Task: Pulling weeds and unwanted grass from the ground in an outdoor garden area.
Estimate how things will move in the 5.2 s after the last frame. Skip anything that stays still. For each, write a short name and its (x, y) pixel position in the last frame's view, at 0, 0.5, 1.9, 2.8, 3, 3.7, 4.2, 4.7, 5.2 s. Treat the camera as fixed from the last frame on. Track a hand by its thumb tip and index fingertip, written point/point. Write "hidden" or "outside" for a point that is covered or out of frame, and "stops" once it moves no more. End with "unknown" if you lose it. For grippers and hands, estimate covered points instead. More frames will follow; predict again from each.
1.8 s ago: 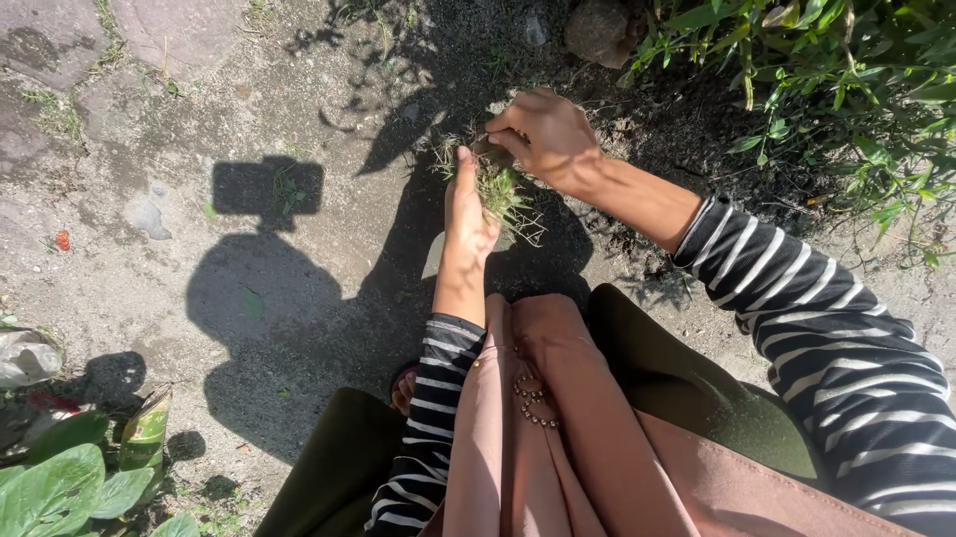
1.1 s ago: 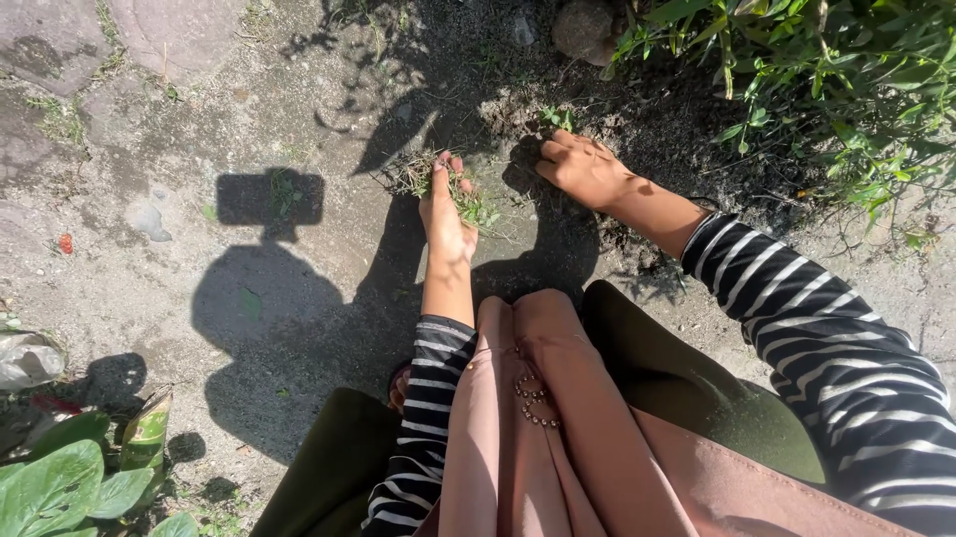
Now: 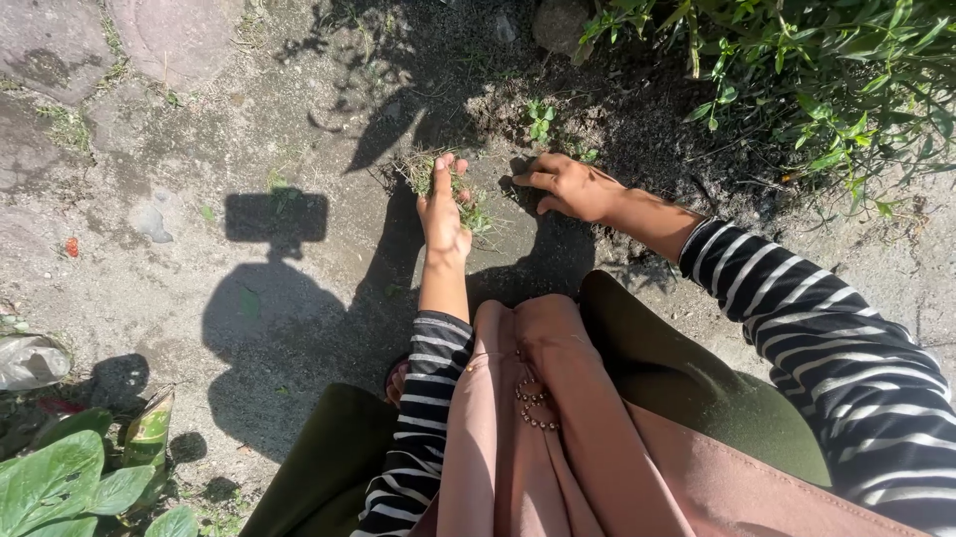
bunch of grass and small weeds: (448, 189) (452, 189) (472, 184) (429, 187) (425, 189) (340, 84) (323, 73) (374, 105) (395, 17)
left hand: (437, 162)/(454, 155) (441, 162)/(461, 159) (452, 150)/(471, 146) (416, 151)/(434, 157) (421, 153)/(442, 165) (335, 37)/(353, 55) (298, 18)/(347, 49) (354, 67)/(381, 68) (387, 1)/(398, 18)
right hand: (541, 213)/(515, 178) (550, 184)/(521, 176) (517, 95)/(510, 99) (508, 189)/(498, 185) (507, 138)/(494, 144) (377, 108)/(337, 78) (454, 111)/(443, 81) (453, 16)/outside outside

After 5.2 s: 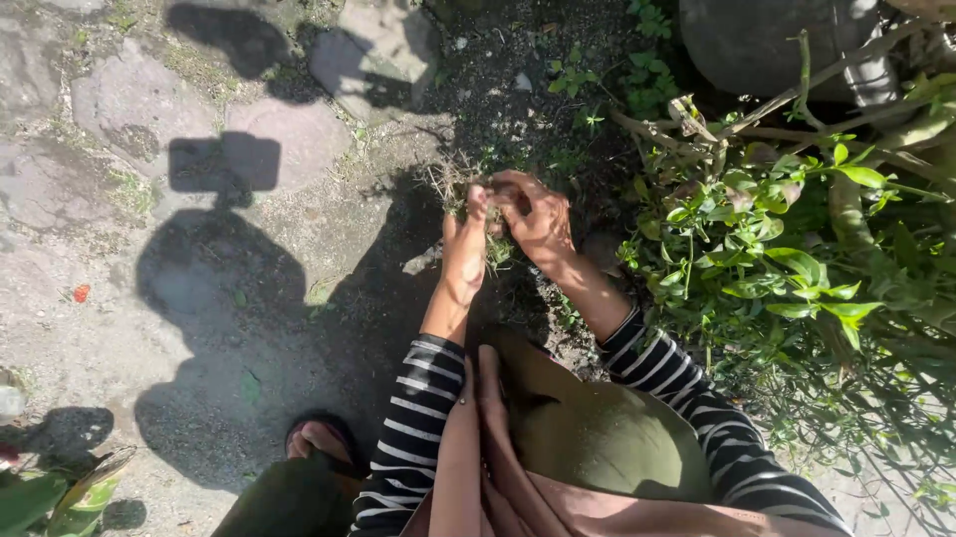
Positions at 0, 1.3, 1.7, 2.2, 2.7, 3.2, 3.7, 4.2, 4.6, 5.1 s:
bunch of grass and small weeds: (481, 206) (476, 238) (456, 243) (461, 234) (474, 245) (458, 238) (447, 236) stops
left hand: (485, 207)/(477, 195) (469, 206)/(488, 209) (458, 213)/(459, 213) (462, 209)/(464, 201) (473, 269)/(462, 224) (455, 219)/(469, 213) (442, 213)/(455, 232) (432, 214)/(449, 227) (431, 211)/(448, 225) (445, 250)/(441, 214)
right hand: (507, 180)/(509, 174) (510, 224)/(495, 222) (539, 185)/(534, 176) (550, 194)/(542, 184) (490, 242)/(472, 230) (514, 182)/(522, 151) (513, 165)/(506, 164) (491, 162)/(487, 159) (525, 198)/(536, 199) (515, 175)/(508, 168)

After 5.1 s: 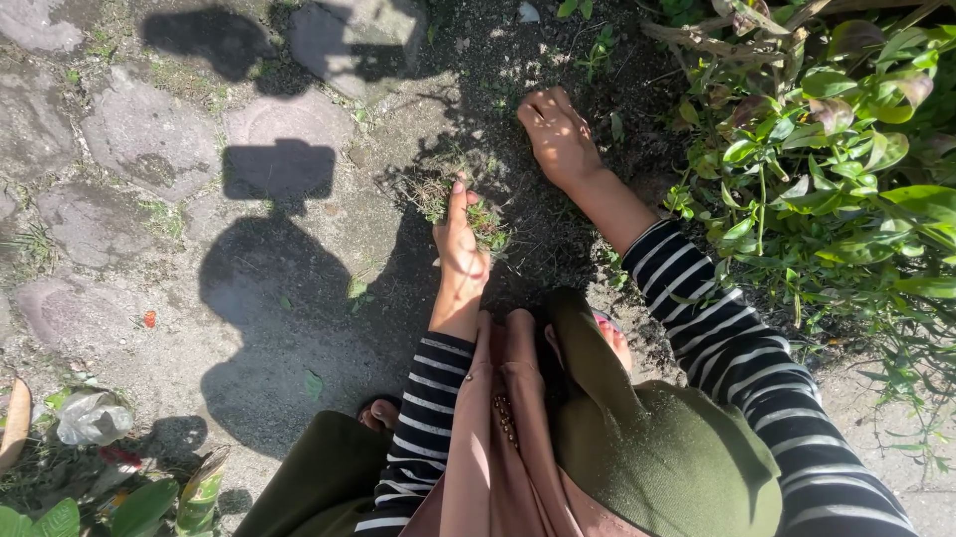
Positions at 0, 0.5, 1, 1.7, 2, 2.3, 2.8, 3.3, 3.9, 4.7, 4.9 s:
bunch of grass and small weeds: (468, 209) (474, 206) (435, 199) (202, 315) (22, 361) outside hidden hidden hidden hidden hidden
left hand: (472, 219)/(460, 180) (473, 188)/(491, 191) (433, 191)/(458, 179) (213, 288)/(216, 272) (44, 338)/(57, 319) outside outside outside (215, 38)/(186, 15) (234, 58)/(210, 34) (235, 64)/(212, 41)
right hand: (534, 121)/(524, 114) (492, 172)/(498, 164) (454, 210)/(449, 203) (202, 337)/(177, 306) outside outside outside outside outside outside outside

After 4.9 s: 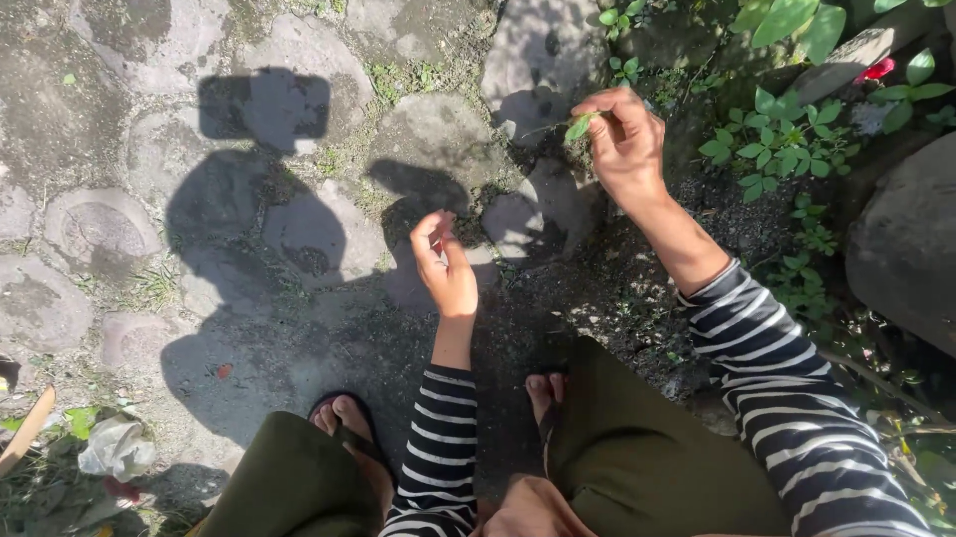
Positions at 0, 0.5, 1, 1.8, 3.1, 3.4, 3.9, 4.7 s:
bunch of leafy weed sprigs: (577, 128) (570, 168) (565, 200) hidden (746, 222) (744, 222) (737, 240) (726, 291)
left hand: (446, 236)/(438, 216) (453, 241)/(446, 221) (474, 246)/(470, 228) (623, 292)/(633, 275) (750, 247)/(749, 228) (747, 243)/(756, 226) (736, 248)/(738, 260) (733, 297)/(753, 295)
right hand: (582, 111)/(580, 110) (493, 219)/(474, 197) (569, 194)/(565, 192) (718, 281)/(769, 259) (724, 250)/(711, 229) (725, 269)/(757, 213) (750, 300)/(793, 254) (765, 296)/(798, 282)

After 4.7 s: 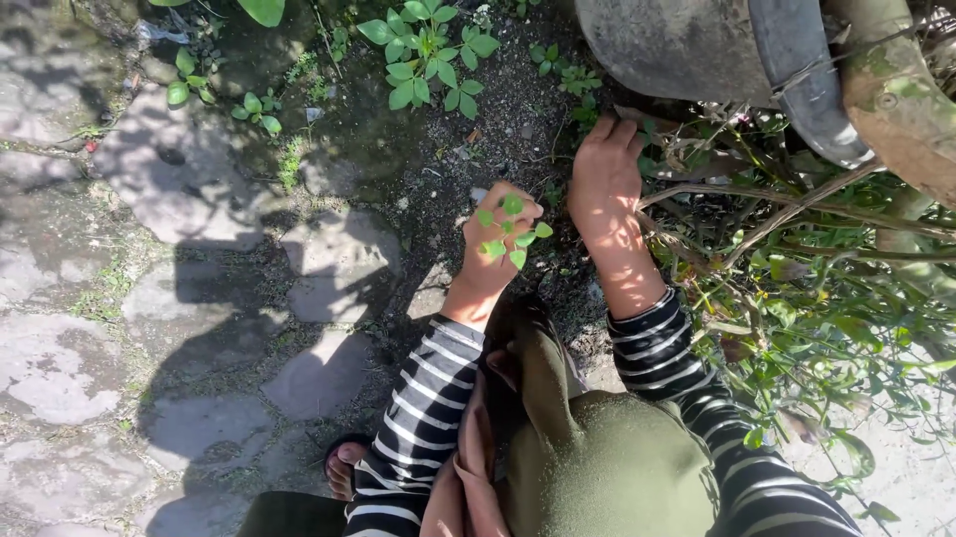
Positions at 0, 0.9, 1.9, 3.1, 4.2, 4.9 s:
bunch of leafy weed sprigs: (511, 231) (518, 253) (455, 192) (480, 212) (464, 199) (399, 225)
left hand: (527, 226)/(537, 215) (555, 237)/(547, 227) (431, 195)/(463, 150) (459, 189)/(472, 185) (465, 197)/(485, 189) (376, 211)/(397, 224)
right hand: (598, 156)/(613, 120) (567, 163)/(560, 155) (579, 171)/(567, 159) (569, 172)/(571, 148) (497, 221)/(493, 217) (511, 194)/(504, 166)

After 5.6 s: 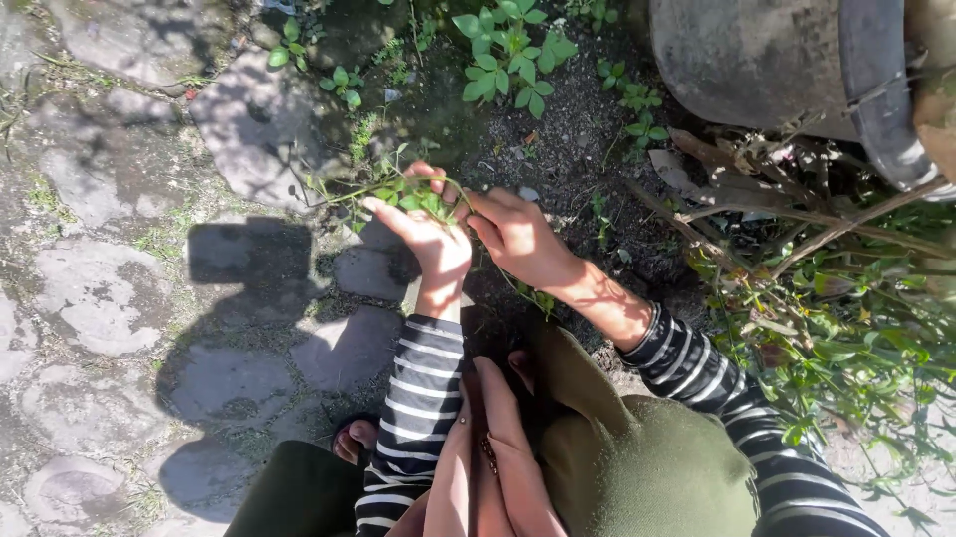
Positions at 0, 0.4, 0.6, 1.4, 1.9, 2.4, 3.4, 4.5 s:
bunch of leafy weed sprigs: (414, 197) (443, 156) (447, 147) (453, 159) (434, 194) (310, 195) (317, 157) (302, 170)
bushy broad-leaved weed: (511, 54) (511, 54) (476, 29) (531, 137) (447, 184) (283, 192) (278, 148) (261, 161)
left hand: (371, 195)/(424, 175) (434, 134)/(458, 147) (446, 123)/(471, 137) (478, 154)/(489, 142) (453, 197)/(465, 180) (317, 220)/(357, 184) (326, 147)/(353, 128) (292, 162)/(315, 162)
right hand: (472, 221)/(463, 203) (508, 102)/(528, 61) (504, 68)/(507, 28) (528, 156)/(527, 139) (473, 204)/(470, 198) (377, 216)/(351, 202) (359, 125)/(344, 118) (391, 80)/(404, 25)

